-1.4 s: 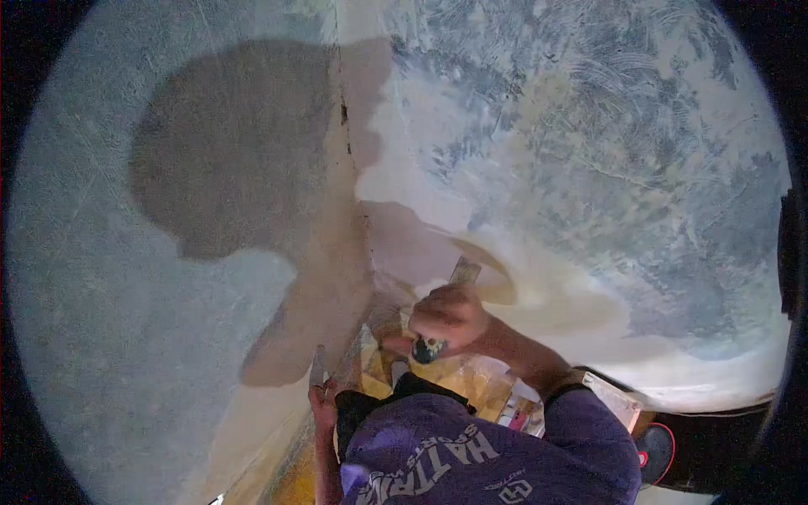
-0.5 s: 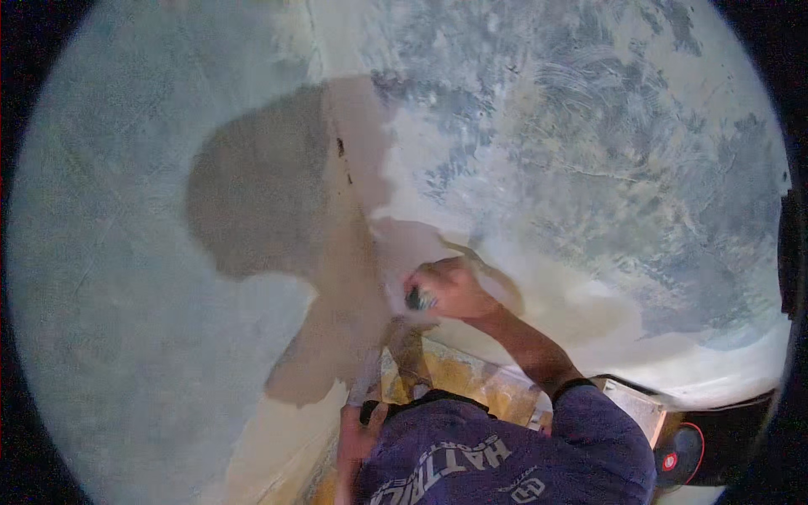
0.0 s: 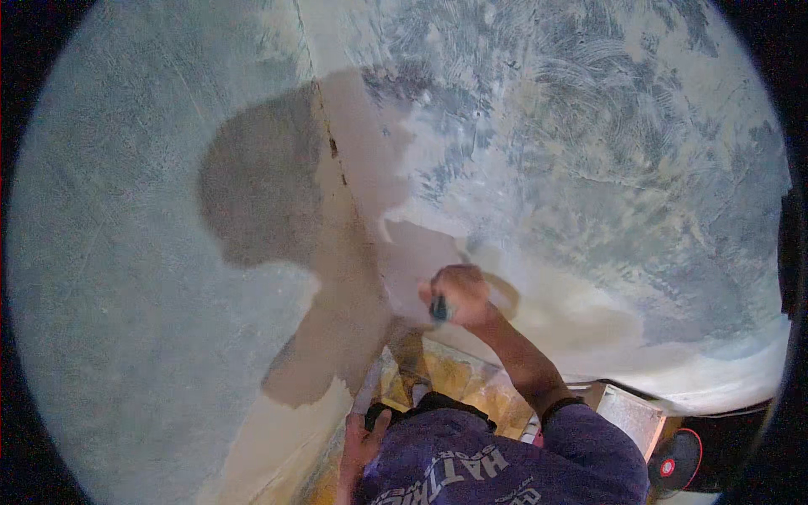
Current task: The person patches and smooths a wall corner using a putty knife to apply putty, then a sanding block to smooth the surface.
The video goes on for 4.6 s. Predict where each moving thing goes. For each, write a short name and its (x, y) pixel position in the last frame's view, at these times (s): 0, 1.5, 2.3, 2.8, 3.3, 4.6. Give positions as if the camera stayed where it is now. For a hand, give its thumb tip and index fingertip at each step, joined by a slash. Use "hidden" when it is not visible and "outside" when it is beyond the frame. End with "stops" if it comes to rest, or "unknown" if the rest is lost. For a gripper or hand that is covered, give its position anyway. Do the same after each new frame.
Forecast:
putty knife with mottled dark handle: (451, 280) (491, 311) (481, 297) (494, 305) (480, 306) (478, 323)
gray sanding block: (366, 391) (405, 361) (400, 373) (409, 374) (397, 384) (396, 440)
left hand: (384, 416)/(372, 403) (418, 388)/(405, 358) (421, 400)/(407, 367) (428, 397)/(416, 364) (420, 409)/(409, 379) (419, 463)/(402, 446)
right hand: (421, 294)/(431, 297) (473, 366)/(470, 351) (478, 327)/(485, 326) (489, 300)/(483, 298) (471, 310)/(470, 315) (470, 362)/(466, 344)

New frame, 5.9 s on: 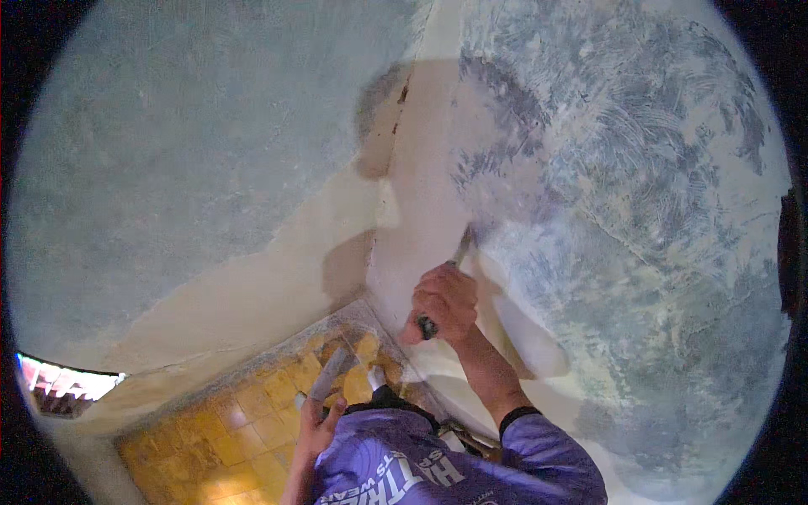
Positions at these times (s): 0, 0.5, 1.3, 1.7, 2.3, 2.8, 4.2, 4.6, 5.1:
putty knife with mottled dark handle: (448, 274) (441, 273) (453, 277) (443, 277) (370, 325) (407, 301) (367, 285) (384, 354) (333, 401)
gray sanding block: (328, 376) (328, 378) (311, 372) (292, 372) (275, 381) (279, 368) (237, 376) (214, 387) (262, 360)
left hand: (340, 402)/(334, 387) (340, 406)/(332, 388) (324, 400)/(312, 369) (305, 396)/(298, 375) (287, 405)/(279, 374) (288, 395)/(280, 379) (249, 399)/(241, 378) (232, 408)/(224, 380) (263, 386)/(266, 368)
right hand: (406, 319)/(418, 304) (394, 319)/(406, 306) (396, 317)/(415, 302) (390, 302)/(411, 305) (343, 332)/(361, 315) (361, 336)/(371, 320) (357, 295)/(373, 290) (375, 359)/(387, 347) (337, 407)/(331, 406)

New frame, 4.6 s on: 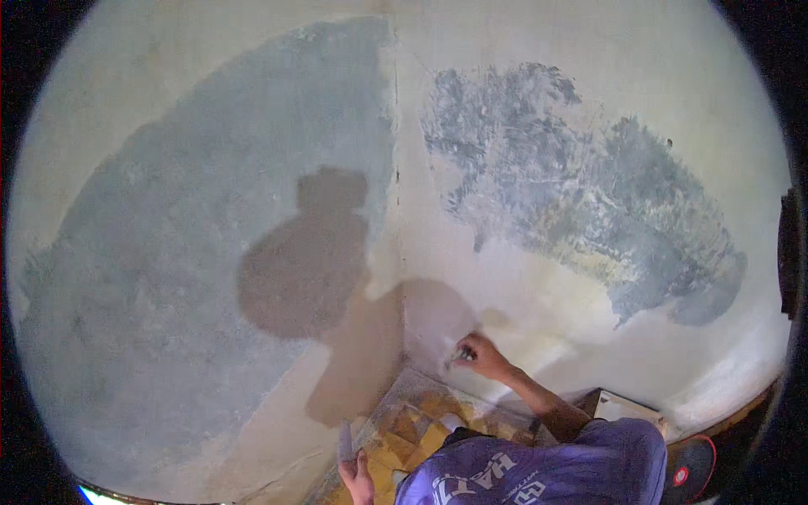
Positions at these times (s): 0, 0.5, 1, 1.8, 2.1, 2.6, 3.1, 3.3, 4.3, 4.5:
putty knife with mottled dark handle: (462, 355) (442, 419) (470, 327) (469, 321) (472, 307) (486, 252) (487, 251) (489, 255) (471, 242) (479, 246)
gray sanding block: (346, 444) (374, 408) (396, 189) (449, 148) hidden hidden hidden hidden hidden hidden
left hand: (370, 452)/(351, 435) (385, 427)/(380, 414) (420, 226)/(399, 192) (474, 181)/(448, 140) (474, 182)/(450, 136) (470, 179)/(450, 137) (471, 177)/(453, 138) (469, 175)/(448, 135) stops
right hand: (458, 362)/(462, 349) (448, 421)/(443, 424) (465, 336)/(479, 329) (478, 311)/(482, 316) (488, 304)/(472, 313) (520, 288)/(492, 268) (517, 288)/(495, 266) (517, 297)/(497, 268) (476, 276)/(471, 255) (480, 260)/(474, 251)

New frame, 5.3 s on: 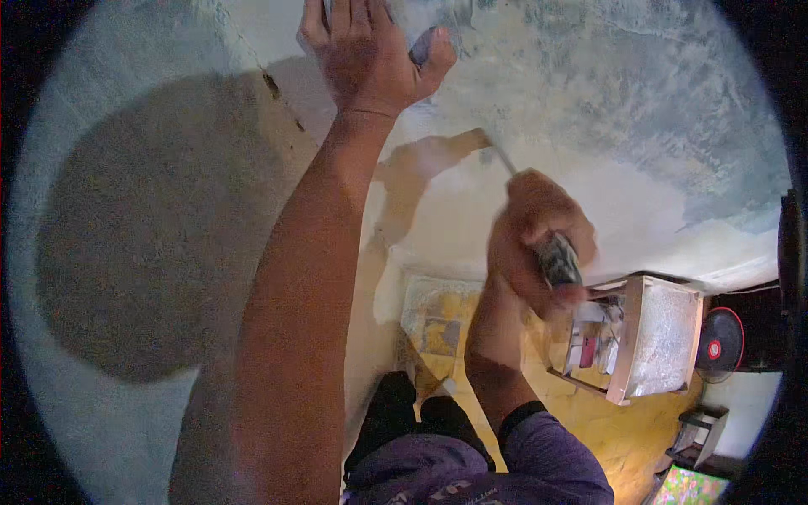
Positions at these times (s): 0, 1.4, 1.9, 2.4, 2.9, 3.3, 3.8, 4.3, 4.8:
putty knife with mottled dark handle: (528, 197) (524, 211) (505, 216) (440, 353) (539, 250) (556, 242) (550, 230) (542, 228) (542, 222)
gray sanding block: hidden outside outside outside outside (373, 2) outside outside (374, 0)
right hand: (552, 268)/(516, 214) (579, 323)/(540, 260) (573, 283)/(527, 241) (447, 343)/(440, 347) (610, 332)/(544, 285) (594, 341)/(535, 253) (598, 367)/(556, 275) (587, 347)/(544, 266) (584, 318)/(536, 239)

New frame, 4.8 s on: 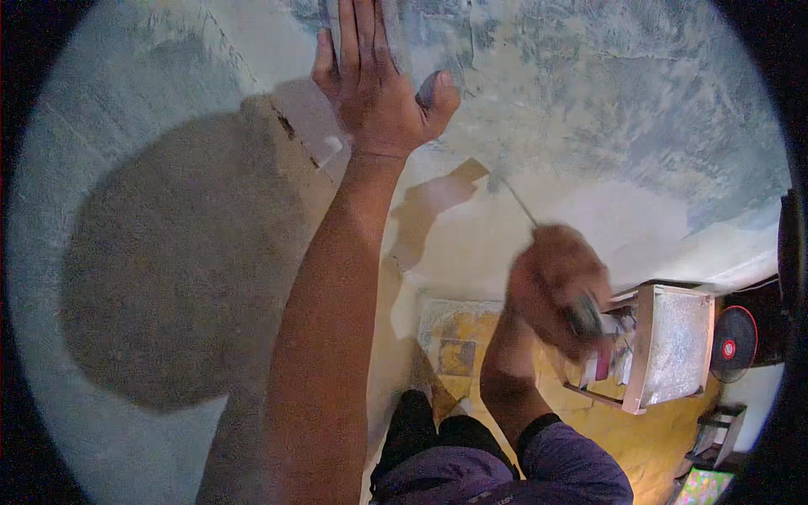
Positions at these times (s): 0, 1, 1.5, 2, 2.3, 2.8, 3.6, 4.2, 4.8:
putty knife with mottled dark handle: (545, 245) (543, 237) (543, 253) (521, 233) (478, 338) (486, 424) (534, 449) (520, 462) (548, 393)
gray sanding block: (371, 32) (350, 15) (354, 10) outside (338, 11) (413, 251) (429, 441) (402, 401) (287, 177)
left hand: (451, 71)/outside (449, 64)/(369, 24) (453, 57)/outside (434, 69)/outside (432, 67)/outside (461, 276)/(428, 253) (431, 438)/(433, 432) unknown
right hand: (588, 335)/(540, 261) (591, 288)/(530, 247) (593, 359)/(551, 293) (520, 241)/(511, 239) (489, 340)/(468, 338) (485, 423)/(492, 416) (541, 441)/(547, 438) (551, 457)/(540, 461) (556, 384)/(542, 382)

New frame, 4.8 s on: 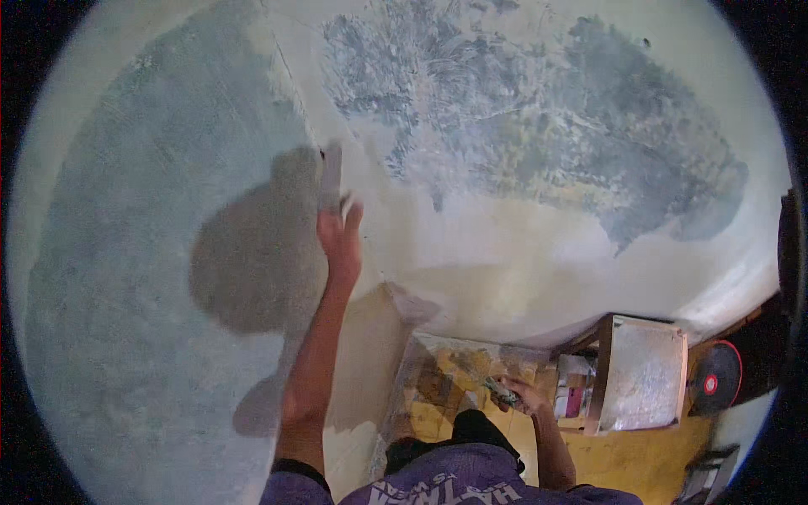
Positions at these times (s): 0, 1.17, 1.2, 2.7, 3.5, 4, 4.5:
putty knife with mottled dark handle: (497, 390) (453, 223) (456, 222) (452, 220) (454, 225) (444, 232) (433, 227)
gray sanding block: (331, 179) (401, 123) (401, 119) (402, 118) (400, 119) (393, 120) (392, 119)
left hand: (362, 208)/(348, 194) (432, 150)/(409, 110) (432, 148)/(410, 109) (423, 145)/(409, 110) (427, 148)/(406, 111) (422, 147)/(402, 112) (423, 148)/(397, 111)
right hand: (504, 380)/(493, 381) (453, 243)/(454, 227) (455, 241)/(457, 225) (458, 236)/(461, 228) (452, 243)/(456, 236) (444, 242)/(448, 237) (438, 241)/(442, 238)

